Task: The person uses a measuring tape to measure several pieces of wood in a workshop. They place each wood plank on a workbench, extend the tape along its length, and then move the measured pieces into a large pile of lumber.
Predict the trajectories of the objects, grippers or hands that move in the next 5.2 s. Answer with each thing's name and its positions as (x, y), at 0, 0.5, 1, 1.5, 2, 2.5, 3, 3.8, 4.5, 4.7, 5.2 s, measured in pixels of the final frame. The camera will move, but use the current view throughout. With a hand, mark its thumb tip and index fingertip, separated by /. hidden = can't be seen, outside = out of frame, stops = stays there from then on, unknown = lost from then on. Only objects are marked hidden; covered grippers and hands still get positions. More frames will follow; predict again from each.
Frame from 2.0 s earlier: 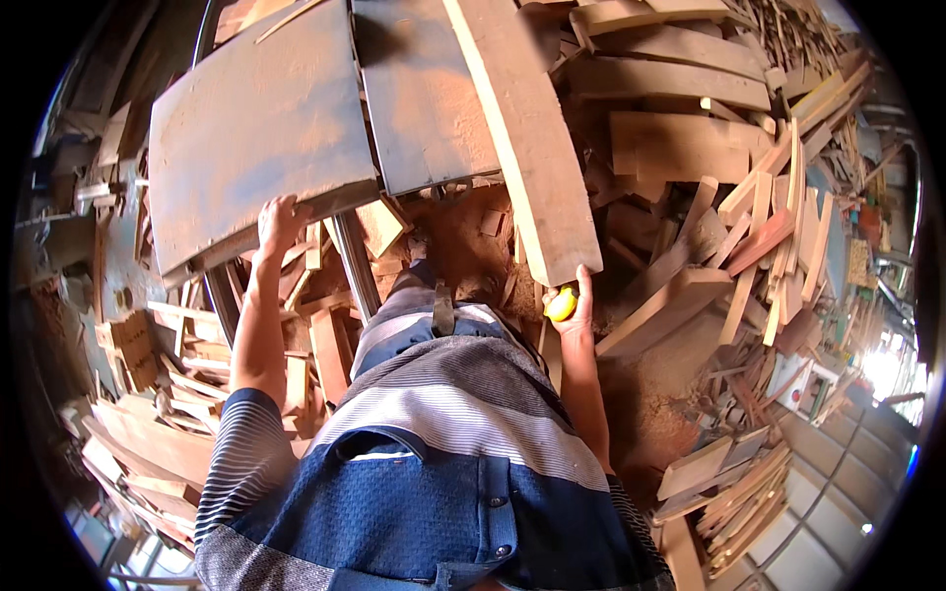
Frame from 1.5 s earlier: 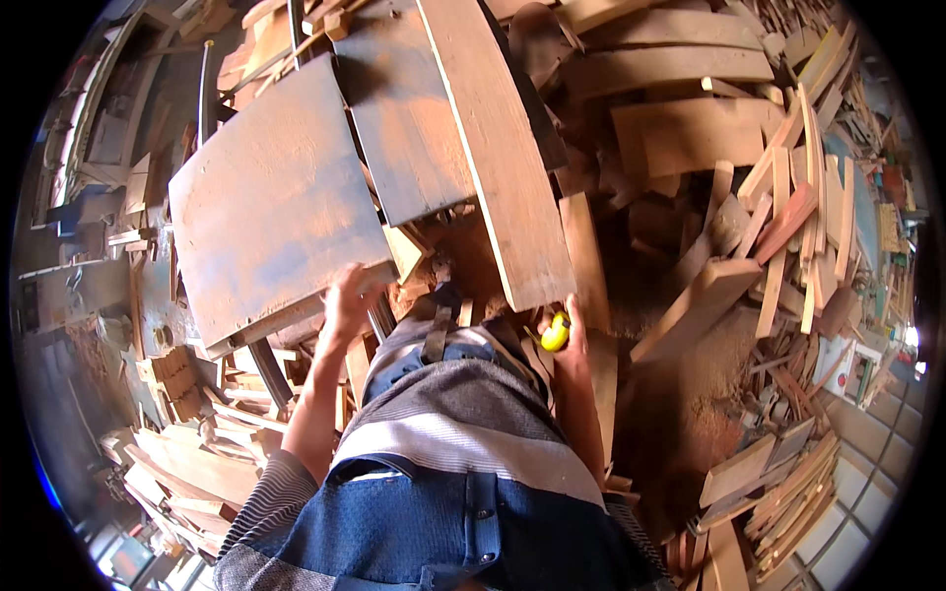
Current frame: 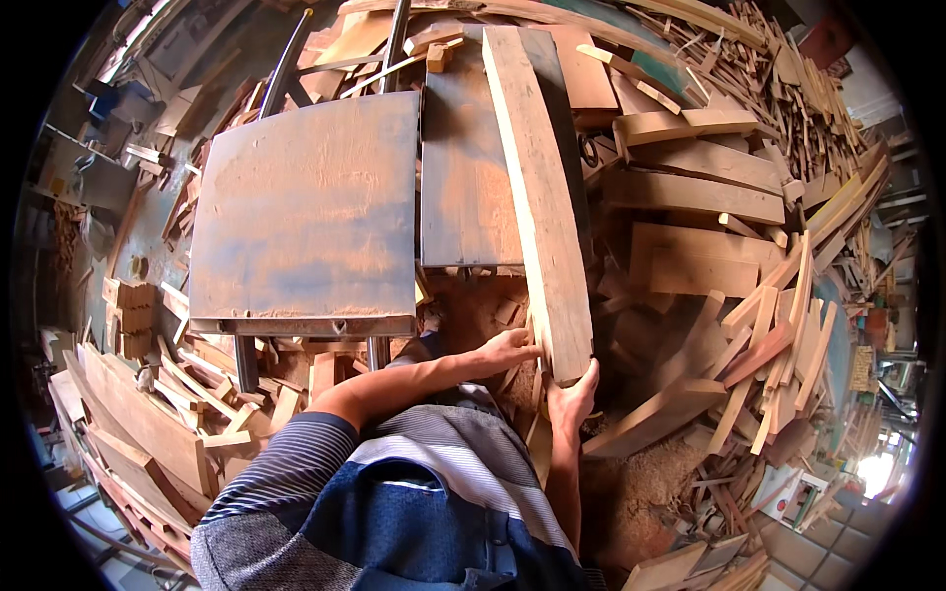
long thick wooden plank: (541, 185) (540, 187) (546, 191) (505, 196) (501, 190) (501, 190) (501, 190) (501, 190) (504, 184) (503, 180) (508, 176)
yellow tape measure: hidden (565, 416) (552, 411) (534, 419) (514, 410) (517, 419) (518, 412) (574, 412) (614, 303) (606, 271) (605, 225)
left hand: (544, 349)/(533, 349) (557, 338)/(547, 316) (571, 329)/(555, 298) (492, 338)/(485, 309) (516, 390)/(512, 385) (510, 395)/(519, 387) (509, 369)/(516, 368) (481, 294)/(472, 287) (533, 260)/(498, 226) stops
right hand: (549, 373)/(596, 358) (570, 377)/(599, 366) (552, 372)/(598, 357) (538, 376)/(547, 361) (508, 360)/(516, 333) (502, 391)/(493, 356) (508, 381)/(501, 357) (579, 381)/(575, 380) (608, 267)/(607, 268) (595, 235)/(595, 235) (588, 196)/(589, 197)

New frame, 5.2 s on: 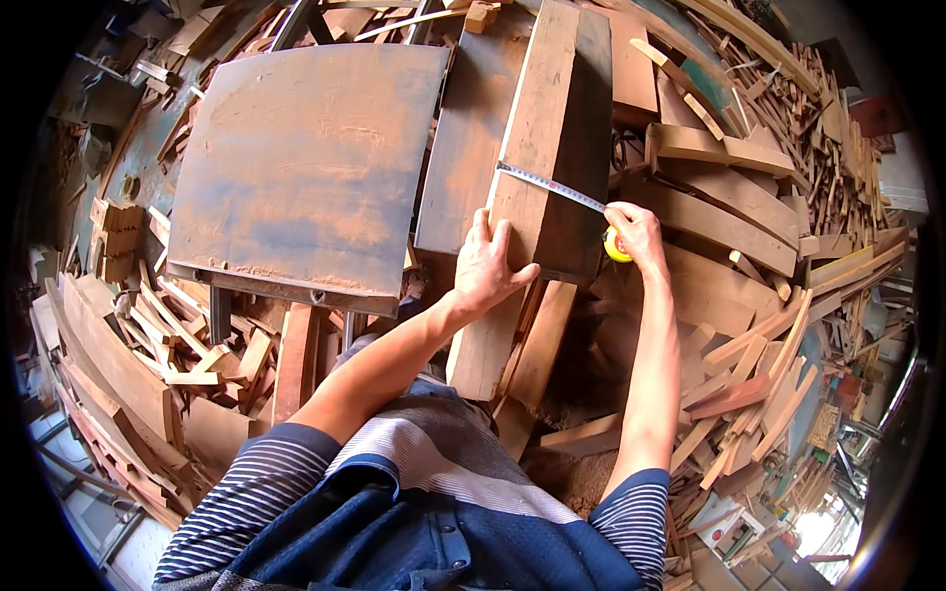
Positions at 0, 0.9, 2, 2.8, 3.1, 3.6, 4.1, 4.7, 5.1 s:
long thick wooden plank: (528, 177) (525, 173) (515, 193) (534, 199) (539, 203) (535, 211) (529, 201) (543, 202) (568, 215)
yellow tape measure: (618, 245) (617, 236) (479, 431) (490, 427) (479, 421) hidden hidden hidden (519, 406)
left hand: (534, 268)/(503, 227) (535, 269)/(506, 227) (487, 309)/(489, 280) (525, 319)/(486, 276) (519, 313)/(489, 281) (503, 305)/(493, 284) (497, 304)/(489, 282) (539, 324)/(492, 281) (526, 339)/(495, 306)
right hand: (609, 211)/(609, 210) (617, 205)/(615, 204) (483, 397)/(506, 382) (487, 389)/(518, 376) (478, 386)/(521, 374) (459, 381)/(513, 374) (456, 379)/(509, 374) (505, 388)/(527, 369) (533, 373)/(533, 365)

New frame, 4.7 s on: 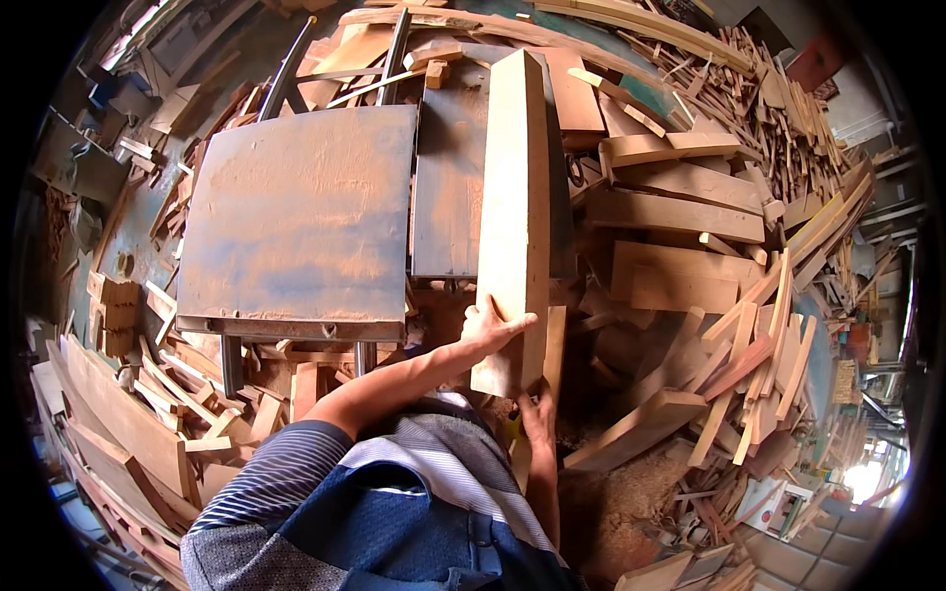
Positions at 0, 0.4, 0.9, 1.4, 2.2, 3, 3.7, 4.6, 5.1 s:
long thick wooden plank: (514, 210) (537, 220) (534, 221) (538, 222) (539, 222) (533, 223) (537, 246) (545, 241) (536, 239)
yellow tape measure: hidden (534, 412) (522, 412) (523, 413) (523, 412) (513, 413) (518, 458) (533, 478) (526, 478)
left hand: (534, 322)/(485, 298) (526, 342)/(492, 321) (522, 342)/(503, 326) (523, 343)/(512, 325) (527, 345)/(517, 326) (526, 346)/(511, 319) (531, 404)/(498, 370) (565, 219)/(525, 196) (550, 231)/(510, 198)
right hand: (516, 389)/(533, 372) (540, 376)/(538, 373) (539, 383)/(529, 375) (539, 379)/(529, 382) (539, 382)/(525, 379) (534, 383)/(511, 395) (535, 427)/(526, 411) (552, 441)/(539, 437) (544, 452)/(541, 442)

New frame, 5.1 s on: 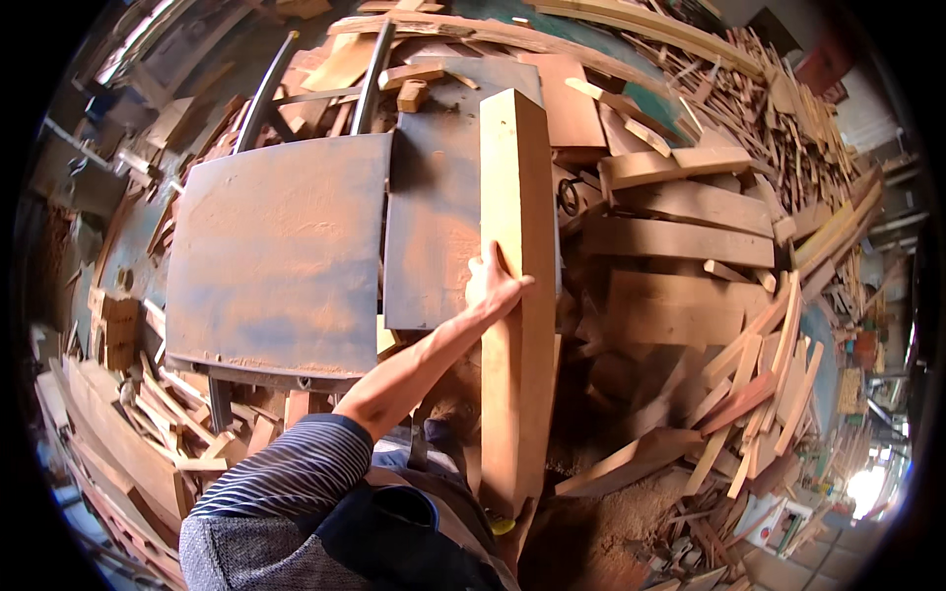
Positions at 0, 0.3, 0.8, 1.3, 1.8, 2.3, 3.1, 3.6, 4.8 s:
long thick wooden plank: (519, 288) (467, 297) (384, 307) (396, 296) (383, 308) (394, 313) (379, 315) (377, 319) (373, 346)
yellow tape measure: (501, 525) (560, 528) (600, 399) (601, 384) (585, 384) (585, 388) (594, 369) (595, 369) (581, 385)
left hand: (532, 285)/(490, 244) (465, 313)/(407, 285) (333, 301)/(291, 327) (224, 299)/(209, 307) (222, 313)/(216, 315) (231, 307)/(224, 307) (214, 246)/(212, 259) (208, 251)/(208, 261) (200, 318)/(204, 325)
right hand: (520, 502)/(520, 488) (560, 502)/(570, 491) (593, 348)/(572, 371) (590, 330)/(582, 352) (587, 328)/(577, 346) (589, 332)/(580, 352) (581, 306)/(584, 342) (580, 313)/(586, 342) (579, 344)/(581, 352)

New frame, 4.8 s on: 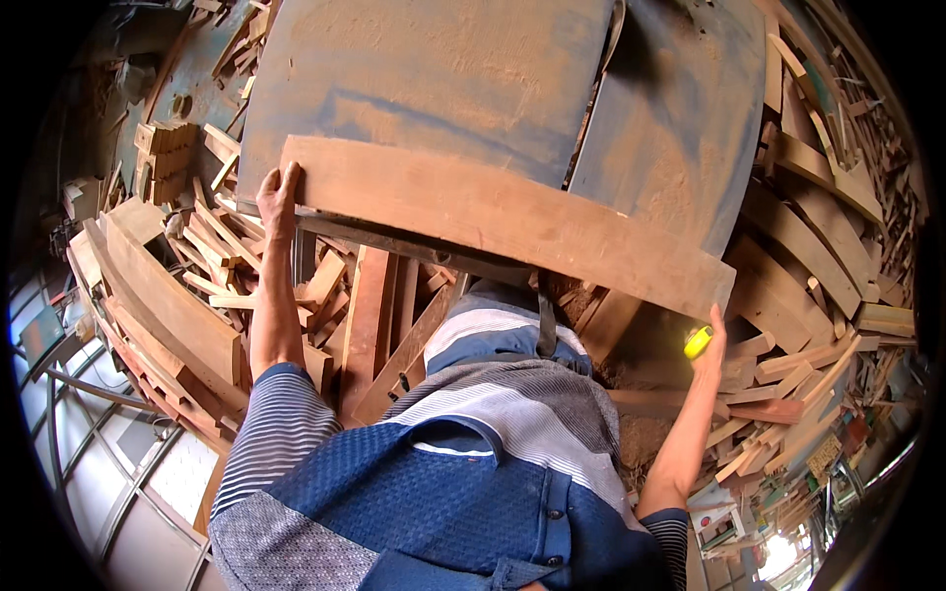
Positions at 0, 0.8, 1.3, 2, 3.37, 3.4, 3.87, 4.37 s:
yellow tape measure: (696, 341) (684, 365) (609, 376) (605, 355) (712, 319) (715, 320) (599, 291) (566, 274)
left hand: (296, 162)/(299, 170) (299, 185)/(286, 192) (617, 354)/(616, 337) (488, 237)/(487, 232) (271, 160)/(267, 160) (280, 156)/(276, 156) (290, 160)/(289, 159) (293, 165)/(294, 163)
right hand: (713, 307)/(706, 310) (714, 337)/(710, 332) (625, 328)/(630, 283) (600, 326)/(597, 313) (718, 295)/(719, 298) (720, 301)/(723, 304) (583, 252)/(591, 253) (554, 231)/(565, 240)

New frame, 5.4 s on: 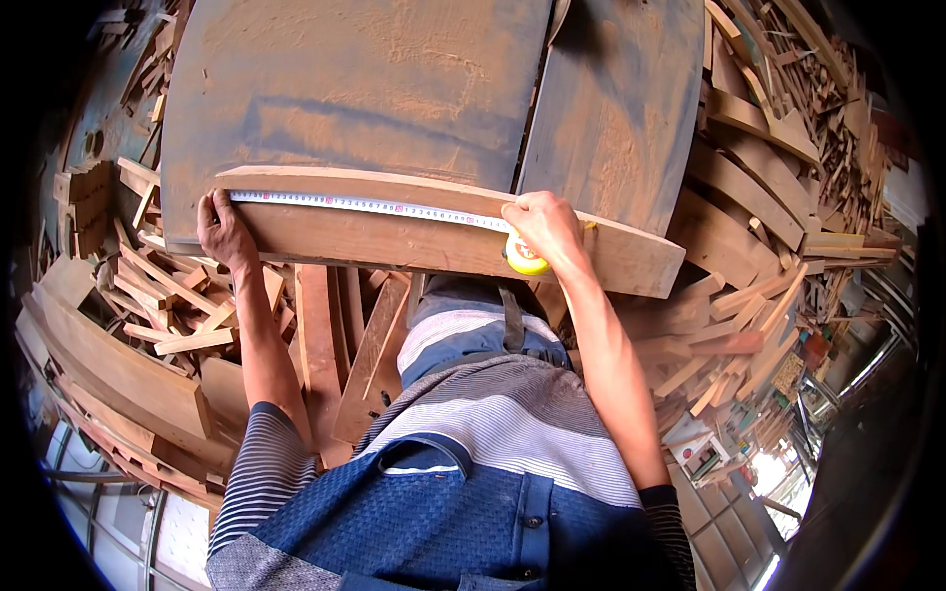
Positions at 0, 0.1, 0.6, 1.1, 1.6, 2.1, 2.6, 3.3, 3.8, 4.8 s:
long thick wooden plank: (443, 225) (444, 227) (444, 226) (444, 218) (449, 191) (449, 191) (449, 191) (449, 191) (442, 200) (464, 220)
yellow tape measure: (525, 254) (522, 262) (511, 288) (564, 316) (663, 340) (679, 319) (678, 295) (628, 368) (590, 365) (630, 308)
left hand: (218, 189)/(221, 189) (219, 189)/(222, 190) (216, 190)/(220, 191) (212, 190)/(216, 190) (401, 213)/(396, 205) (482, 214)/(479, 213) (480, 211)/(472, 208) (447, 260)/(445, 256) (228, 196)/(193, 203) (262, 194)/(232, 206)
right hand: (510, 210)/(515, 220) (509, 217)/(514, 229) (498, 245)/(504, 255) (537, 288)/(534, 283) (658, 311)/(657, 311) (681, 295)/(680, 294) (680, 270)/(676, 270) (623, 345)/(620, 347) (590, 332)/(580, 322) (656, 284)/(640, 281)

